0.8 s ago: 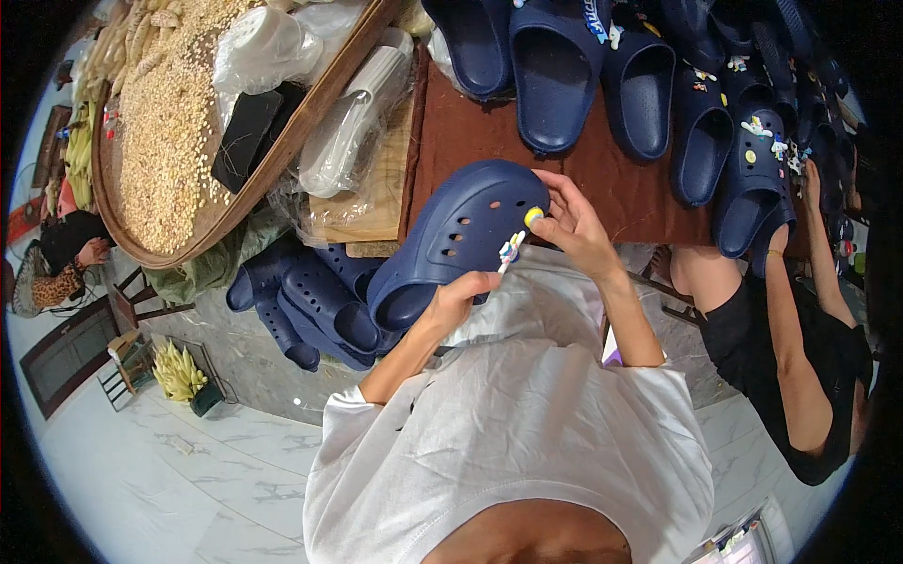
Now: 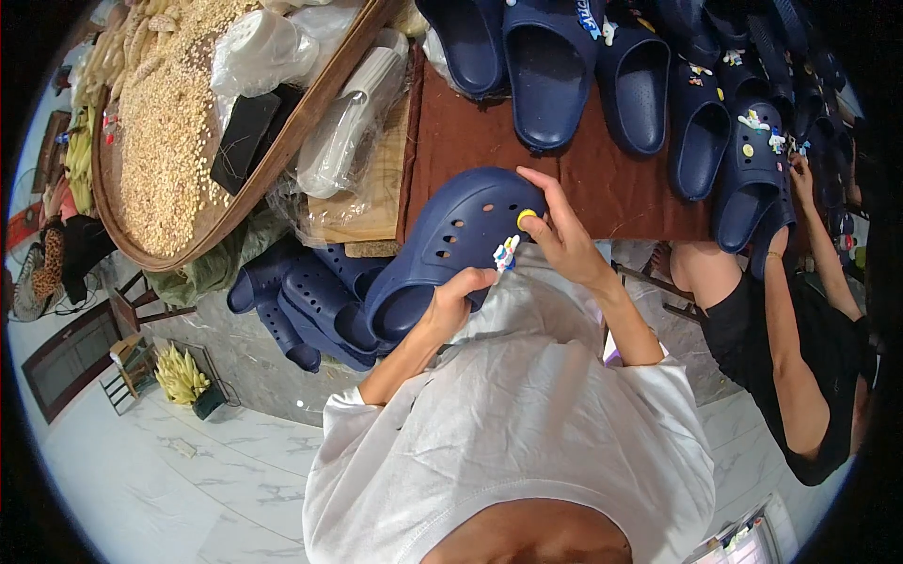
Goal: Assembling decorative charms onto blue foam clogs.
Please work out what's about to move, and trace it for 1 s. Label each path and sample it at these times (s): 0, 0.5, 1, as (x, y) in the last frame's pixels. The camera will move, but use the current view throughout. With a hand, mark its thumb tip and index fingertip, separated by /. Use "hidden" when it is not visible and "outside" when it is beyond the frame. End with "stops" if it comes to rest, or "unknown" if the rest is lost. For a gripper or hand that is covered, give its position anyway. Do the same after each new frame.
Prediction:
round yellow charm: (526, 219) (529, 213) (517, 195)
left hand: (487, 270)/(499, 265) (465, 250)/(484, 212) (465, 229)/(481, 199)
right hand: (522, 222)/(520, 176) (532, 223)/(528, 194) (523, 202)/(520, 184)

